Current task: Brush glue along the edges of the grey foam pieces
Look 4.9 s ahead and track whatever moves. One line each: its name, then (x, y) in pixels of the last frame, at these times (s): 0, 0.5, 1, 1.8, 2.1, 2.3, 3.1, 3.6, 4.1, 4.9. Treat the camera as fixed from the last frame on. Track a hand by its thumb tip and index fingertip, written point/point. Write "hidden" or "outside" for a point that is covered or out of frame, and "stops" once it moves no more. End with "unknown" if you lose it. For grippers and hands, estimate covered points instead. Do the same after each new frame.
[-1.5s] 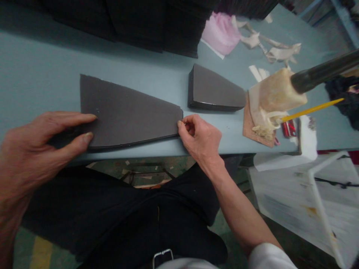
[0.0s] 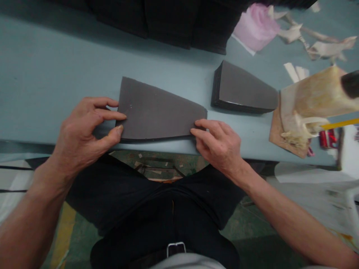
left hand: (122, 126)/(125, 118) (118, 121)/(121, 117) (115, 121)/(116, 114) (183, 148)/(178, 115) (178, 151)/(169, 115) (171, 150)/(162, 114) (161, 144)/(162, 110) (161, 147)/(160, 114) (163, 147)/(159, 114) (186, 111)/(176, 92)
right hand: (199, 134)/(189, 133) (192, 134)/(189, 132) (192, 132)/(188, 132) (192, 134)/(190, 133) (192, 134)/(191, 133) (193, 133)/(189, 133) (127, 122)/(131, 93) (150, 140)/(167, 107) (156, 125)/(167, 100) (176, 121)/(175, 98)

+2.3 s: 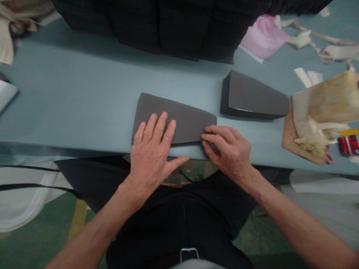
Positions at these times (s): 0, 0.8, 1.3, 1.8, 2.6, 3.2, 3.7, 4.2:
left hand: (182, 154)/(173, 121) (173, 149)/(175, 117) (171, 152)/(172, 121) (173, 152)/(171, 121) (196, 118)/(186, 100) (179, 119)/(163, 96) (159, 115)/(151, 92) (146, 112)/(143, 91)
right hand: (203, 139)/(199, 138) (144, 129)/(147, 103) (163, 145)/(178, 114) (168, 131)/(178, 108) (187, 127)/(185, 106) (183, 127)/(186, 107) (184, 128)/(187, 107) (186, 130)/(188, 108)

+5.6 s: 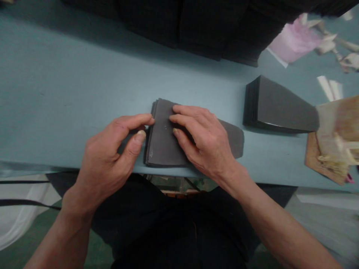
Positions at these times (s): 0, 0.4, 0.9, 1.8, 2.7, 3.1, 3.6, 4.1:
left hand: (142, 135)/(152, 123) (142, 164)/(138, 163) (151, 164)/(154, 152) (148, 162)/(147, 162) (149, 164)/(142, 167) (127, 147)/(125, 146) (120, 131)/(124, 137) (142, 142)/(132, 126)
right hand: (176, 128)/(166, 118) (177, 129)/(167, 123) (174, 131)/(167, 123) (172, 133)/(167, 124) (172, 132)/(167, 123) (178, 129)/(167, 118) (176, 129)/(165, 118) (184, 128)/(197, 94)

